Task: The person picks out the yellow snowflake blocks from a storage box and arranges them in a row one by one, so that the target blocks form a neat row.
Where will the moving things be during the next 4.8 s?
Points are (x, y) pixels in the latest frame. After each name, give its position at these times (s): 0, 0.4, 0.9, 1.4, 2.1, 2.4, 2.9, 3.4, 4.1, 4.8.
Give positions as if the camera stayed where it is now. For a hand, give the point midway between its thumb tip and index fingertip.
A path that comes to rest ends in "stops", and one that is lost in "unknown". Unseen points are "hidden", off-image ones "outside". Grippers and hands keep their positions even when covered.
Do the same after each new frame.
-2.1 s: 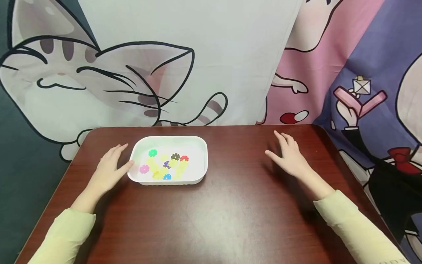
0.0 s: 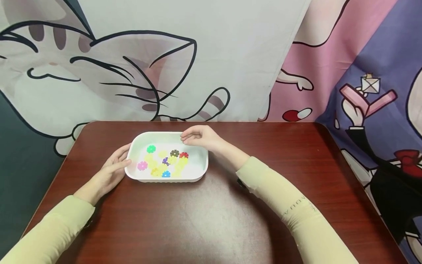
yellow snowflake block: (173, 160) (173, 160) (171, 159) (171, 159) (171, 150) (182, 144) (202, 140) (218, 147) (224, 155) (223, 156)
right hand: (181, 140) (172, 152) (169, 159) (170, 160) (170, 148) (180, 141) (201, 138) (219, 144) (224, 154) (223, 152)

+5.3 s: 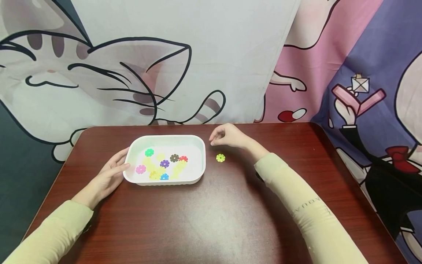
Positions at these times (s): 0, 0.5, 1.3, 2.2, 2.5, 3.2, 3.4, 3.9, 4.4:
yellow snowflake block: (182, 164) (182, 164) (182, 164) (181, 164) (181, 164) (179, 161) (178, 155) (195, 140) (218, 144)
right hand: (211, 143) (194, 141) (178, 157) (180, 165) (180, 165) (177, 158) (177, 152) (194, 138) (217, 141)

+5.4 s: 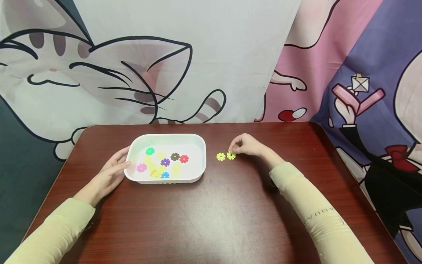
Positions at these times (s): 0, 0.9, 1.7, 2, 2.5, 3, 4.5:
right hand: (231, 153) (230, 154) (225, 143) (218, 137) (200, 134) (182, 142) (175, 168)

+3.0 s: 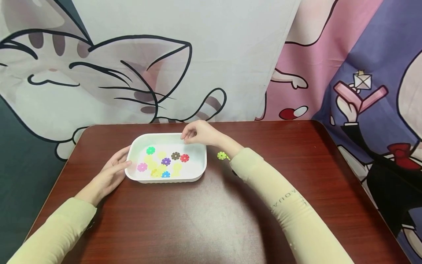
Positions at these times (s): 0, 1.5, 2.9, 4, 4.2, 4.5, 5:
yellow snowflake block: (177, 166) (176, 166) (177, 166) (181, 155) (189, 151) (199, 147) (217, 146)
right hand: (183, 141) (175, 167) (175, 166) (179, 152) (186, 148) (197, 144) (216, 143)

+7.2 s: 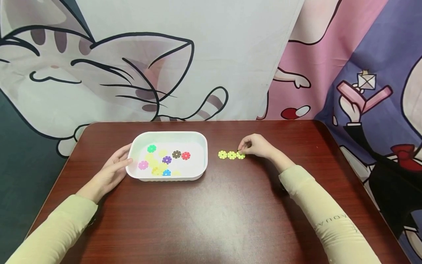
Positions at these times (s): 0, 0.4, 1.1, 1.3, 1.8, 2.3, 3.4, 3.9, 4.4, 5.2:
right hand: (240, 153) (240, 153) (238, 150) (235, 147) (221, 138) (200, 139) (169, 165) (173, 171) stops

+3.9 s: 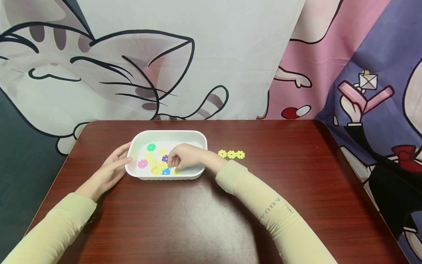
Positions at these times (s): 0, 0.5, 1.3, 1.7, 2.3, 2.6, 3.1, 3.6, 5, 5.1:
yellow snowflake block: (177, 172) (175, 172) (174, 172) (174, 171) (174, 170) (174, 170) (173, 167) (175, 162) (214, 141) (219, 141)
right hand: (172, 170) (173, 172) (171, 172) (172, 172) (172, 172) (172, 172) (168, 168) (170, 162) (211, 139) (216, 138)

